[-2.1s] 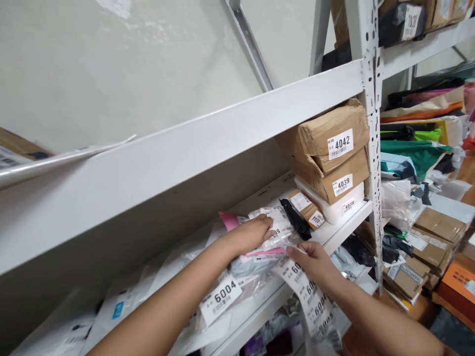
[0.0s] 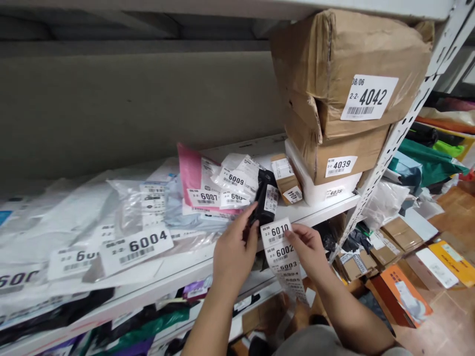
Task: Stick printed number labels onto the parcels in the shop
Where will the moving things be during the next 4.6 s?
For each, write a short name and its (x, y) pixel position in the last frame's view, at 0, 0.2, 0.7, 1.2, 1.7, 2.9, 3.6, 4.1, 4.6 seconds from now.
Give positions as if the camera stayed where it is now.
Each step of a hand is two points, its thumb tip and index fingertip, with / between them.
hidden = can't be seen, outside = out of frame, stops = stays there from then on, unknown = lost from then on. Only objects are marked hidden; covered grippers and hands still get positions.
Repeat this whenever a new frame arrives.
long strip of printed number labels: (286, 265) (290, 262) (276, 273) (263, 281) (260, 268) (257, 257) (222, 293) (236, 309) (251, 327)
small black plastic parcel: (265, 200) (266, 196) (264, 205) (264, 205) (263, 196) (264, 196) (266, 194) (269, 185) (274, 188)
number label 6010: (276, 233) (277, 229) (265, 236) (267, 251) (273, 226) (263, 221) (262, 216) (273, 211) (283, 206)
left hand: (256, 222)/(257, 205) (254, 221)/(261, 214) (264, 243)/(261, 241) (262, 246)/(253, 270) (251, 221)/(250, 224) (260, 225)/(249, 235) (225, 191)/(241, 178) unknown
right hand: (284, 231)/(276, 237) (282, 227)/(278, 232) (274, 233)/(273, 242) (267, 244)/(269, 247) (279, 217)/(282, 218) (272, 218)/(273, 215) (254, 227)/(260, 205) (271, 210)/(260, 196) outside/(259, 287)

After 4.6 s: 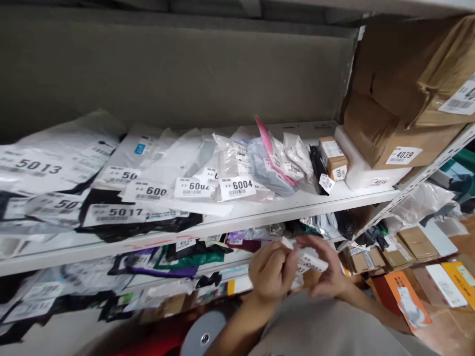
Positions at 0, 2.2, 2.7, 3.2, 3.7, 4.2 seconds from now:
long strip of printed number labels: (304, 262) (272, 270) (294, 259) (292, 254) stops
right hand: (306, 284)/(306, 239) (273, 255)/(278, 265) (297, 242)/(297, 240) (299, 226)/(298, 236) (299, 224)/(298, 235) (296, 228)/(298, 238)

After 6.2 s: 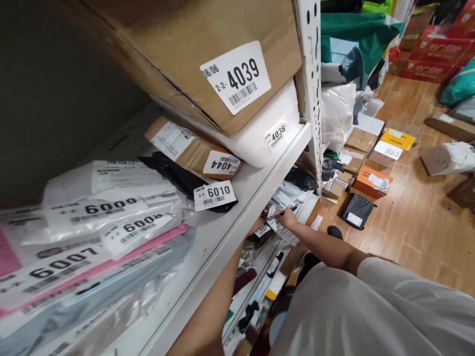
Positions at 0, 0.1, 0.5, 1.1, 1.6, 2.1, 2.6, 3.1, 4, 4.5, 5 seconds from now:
long strip of printed number labels: (284, 231) (282, 230) (278, 227) (295, 223) (295, 204) (301, 203) (303, 203) (301, 201) (270, 222) (278, 233) (303, 221)
shiny silver plastic parcel: (273, 209) (273, 208) (275, 208) (279, 213) (277, 205) (280, 197) (282, 192) (281, 193) (276, 215) stops

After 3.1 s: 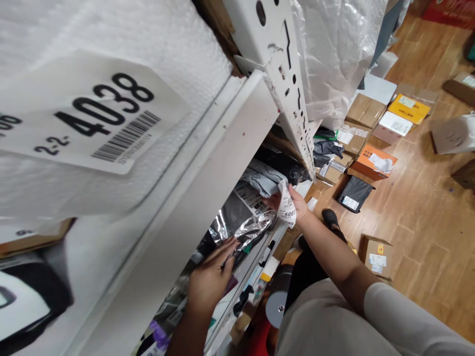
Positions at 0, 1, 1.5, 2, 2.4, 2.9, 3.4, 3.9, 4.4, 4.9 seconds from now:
long strip of printed number labels: (286, 206) (241, 240) (255, 250) (286, 239) (269, 213) (273, 218) (301, 211) (280, 205) (279, 198) (304, 217)
shiny silver plastic parcel: (242, 218) (261, 227) stops
left hand: (232, 254)/(239, 243) (237, 224)/(236, 229) (235, 227)/(234, 232) unknown
right hand: (282, 185)/(279, 195) (231, 232)/(245, 235) (238, 234)/(259, 237) (279, 230)/(281, 225) (260, 200)/(268, 206) (262, 204)/(276, 212) (297, 205)/(294, 204) (267, 189)/(273, 194) (270, 188)/(282, 197) (296, 202)/(306, 208)

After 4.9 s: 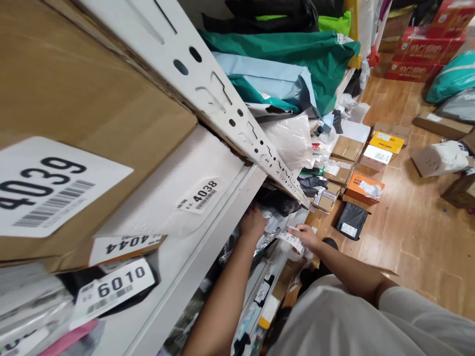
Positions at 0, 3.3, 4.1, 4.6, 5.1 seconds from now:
long strip of printed number labels: (295, 242) outside (345, 225) (337, 222) (330, 220)
number label 6001: hidden outside (337, 216) (332, 215) (327, 214)
left hand: (263, 216)/(262, 205) (379, 224)/(362, 215) (281, 211)/(282, 215) (283, 216)/(281, 217) (283, 217)/(282, 218)
right hand: (287, 229)/(297, 234) outside/(468, 144) (343, 219)/(347, 225) unknown

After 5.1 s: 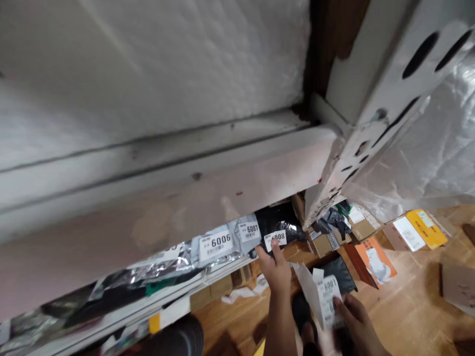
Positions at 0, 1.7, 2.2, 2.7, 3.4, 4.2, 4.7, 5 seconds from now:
long strip of printed number labels: (328, 302) hidden hidden hidden outside outside outside outside
number label 6001: (328, 288) hidden hidden hidden outside outside outside outside
right hand: (335, 299)/(333, 311) outside unknown

